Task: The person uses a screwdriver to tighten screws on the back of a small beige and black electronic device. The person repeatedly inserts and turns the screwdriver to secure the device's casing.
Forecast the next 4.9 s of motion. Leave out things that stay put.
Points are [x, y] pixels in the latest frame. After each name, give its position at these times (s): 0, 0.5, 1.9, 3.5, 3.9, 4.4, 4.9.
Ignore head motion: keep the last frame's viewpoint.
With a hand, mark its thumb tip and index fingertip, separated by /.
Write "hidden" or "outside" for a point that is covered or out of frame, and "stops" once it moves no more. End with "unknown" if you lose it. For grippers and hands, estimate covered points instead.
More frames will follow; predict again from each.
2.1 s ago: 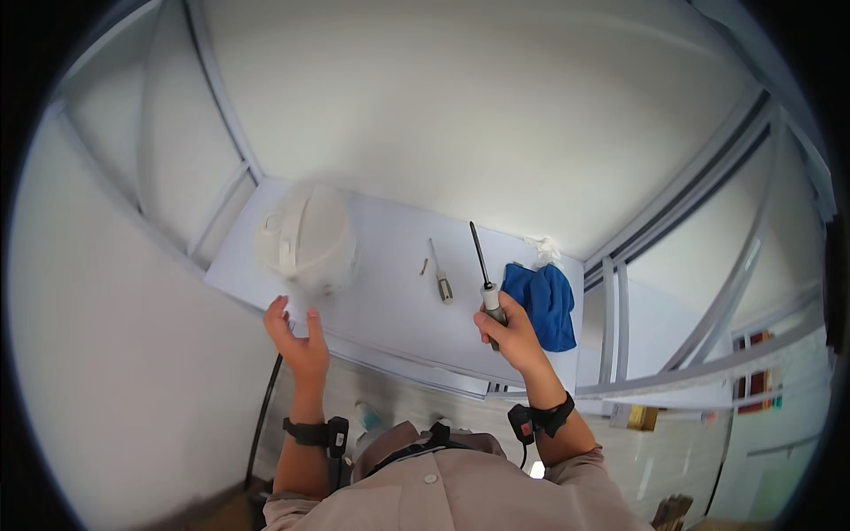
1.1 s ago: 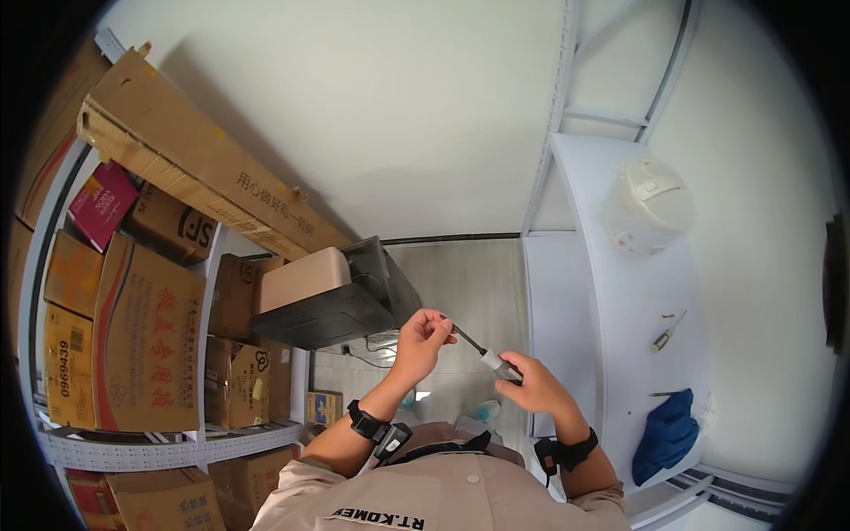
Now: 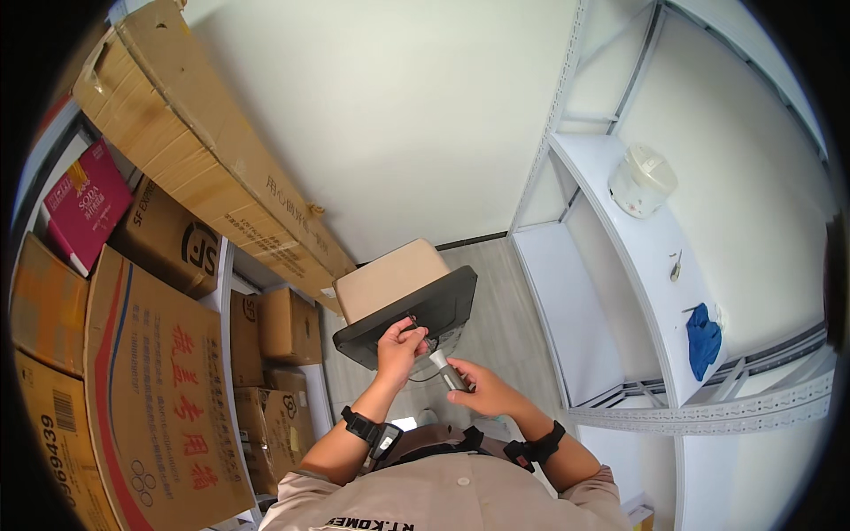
left hand: [420, 329]/[414, 319] [423, 328]/[417, 318] [422, 331]/[417, 327] [422, 336]/[422, 322] [428, 336]/[426, 331] [426, 335]/[428, 326] [428, 336]/[428, 333]
right hand: [451, 396]/[448, 361] [450, 396]/[446, 363] [444, 388]/[450, 360] [447, 395]/[444, 393] [442, 402]/[448, 383] [439, 398]/[446, 394] [441, 395]/[446, 394]

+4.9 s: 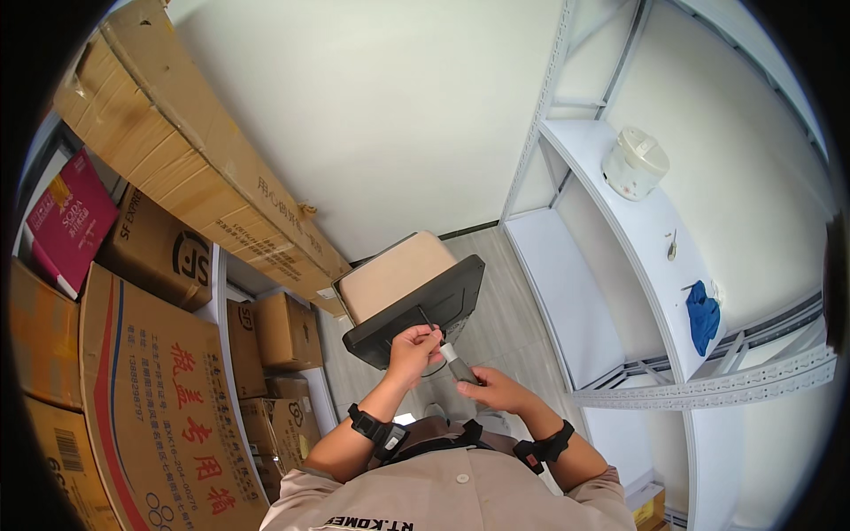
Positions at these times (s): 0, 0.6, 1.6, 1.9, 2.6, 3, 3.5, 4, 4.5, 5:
right hand: [458, 390]/[461, 389] [458, 394]/[456, 387] [454, 393]/[458, 380] [454, 395]/[458, 379] [454, 396]/[458, 380] [453, 391]/[457, 373] [459, 388]/[447, 375] [459, 384]/[453, 367] [455, 395]/[448, 374] [459, 384]/[447, 375]

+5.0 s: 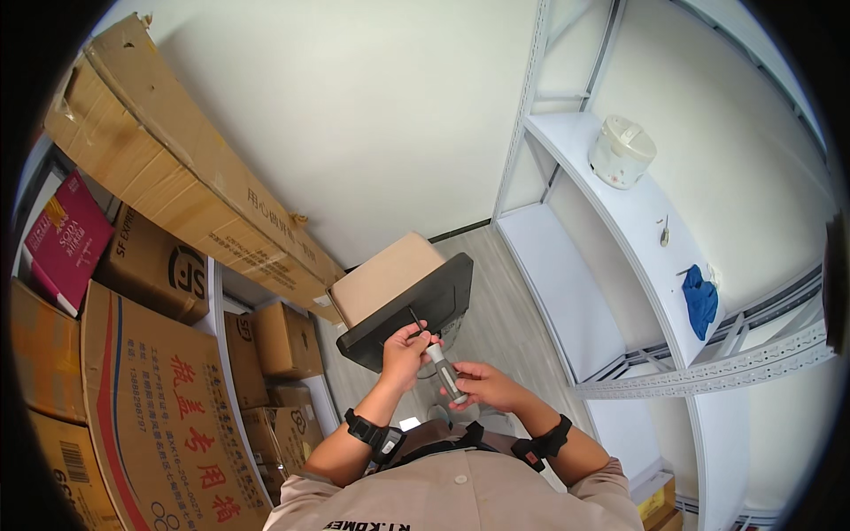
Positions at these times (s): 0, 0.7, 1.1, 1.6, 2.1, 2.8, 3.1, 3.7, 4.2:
left hand: [427, 332]/[426, 324] [430, 332]/[429, 330] [431, 335]/[432, 328] [430, 335]/[431, 326] [406, 320]/[402, 288] [400, 315]/[400, 288] [400, 323]/[399, 288] [414, 327]/[403, 290] [412, 326]/[402, 289]
right hand: [454, 382]/[442, 374] [446, 384]/[446, 373] [454, 381]/[450, 372] [454, 383]/[453, 370] [448, 380]/[450, 371] [451, 369]/[448, 354] [450, 379]/[452, 353] [448, 383]/[451, 360] [445, 373]/[445, 357]

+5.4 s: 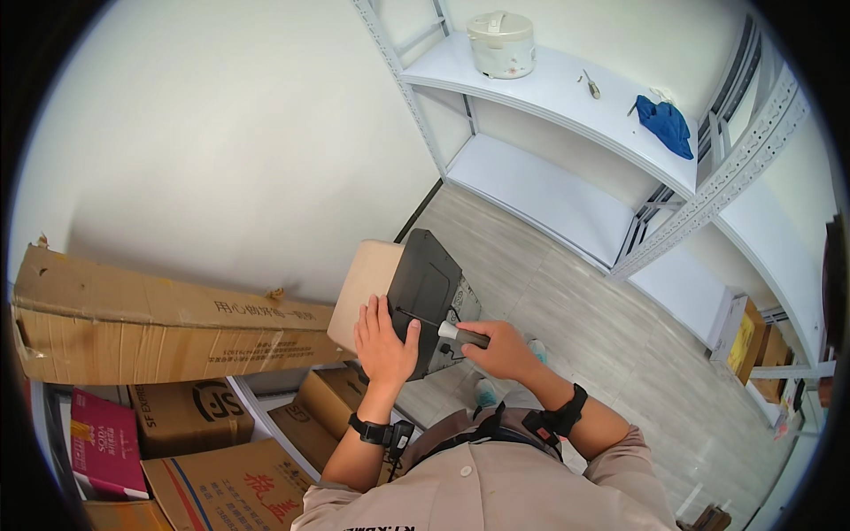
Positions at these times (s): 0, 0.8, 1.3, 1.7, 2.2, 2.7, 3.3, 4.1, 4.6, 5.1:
large screwdriver with grey and white handle: [446, 329] [445, 325] [446, 327] [448, 323] [447, 323] [452, 322] [455, 326] [471, 321] [480, 291] [483, 280]
left hand: [414, 323]/[381, 298] [429, 316]/[435, 326] [427, 319]/[428, 311] [428, 313]/[429, 321] [424, 317]/[424, 311] [424, 313]/[425, 310] [426, 317]/[426, 308] [447, 310]/[446, 303] [462, 281]/[441, 278] [466, 273]/[447, 273]
right hand: [468, 348]/[460, 328] [476, 346]/[465, 325] [479, 339]/[475, 338] [477, 345]/[478, 316] [479, 341]/[479, 323] [481, 333]/[484, 315] [481, 335]/[482, 327] [498, 331]/[493, 327] [507, 293]/[501, 294] [508, 277]/[501, 284]

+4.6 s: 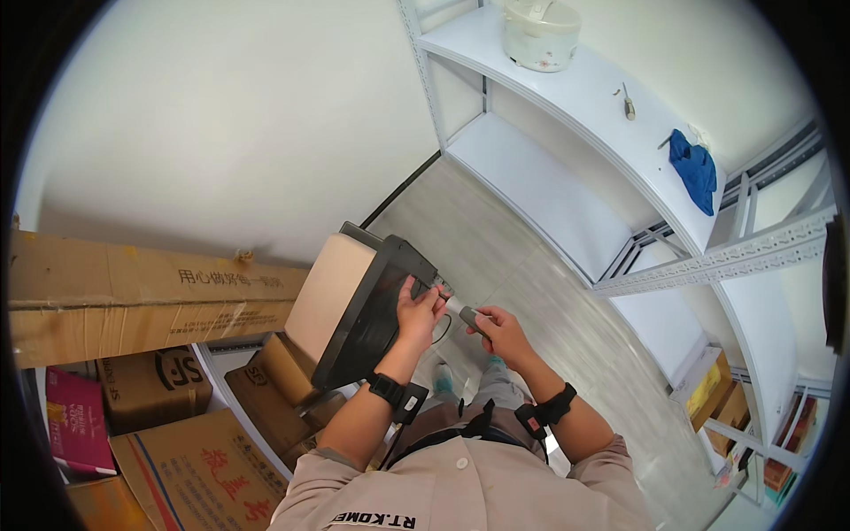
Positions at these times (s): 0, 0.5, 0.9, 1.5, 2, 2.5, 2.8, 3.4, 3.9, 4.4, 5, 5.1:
large screwdriver with grey and white handle: [452, 304] [458, 289] stops
left hand: [435, 290]/[414, 277] [441, 277]/[422, 271] [441, 279]/[421, 271] [439, 277]/[421, 269] [440, 274]/[435, 277] [439, 277]/[439, 277] [443, 273]/[438, 277] [436, 273]/[436, 274] stops
right hand: [478, 315]/[472, 312] [484, 296]/[476, 298] [482, 299]/[477, 294] [480, 300]/[476, 295] [475, 305]/[478, 288] [485, 294]/[480, 300] [476, 307]/[479, 292] [478, 300]/[475, 297] [484, 290]/[475, 294] [474, 299]/[478, 288] stops

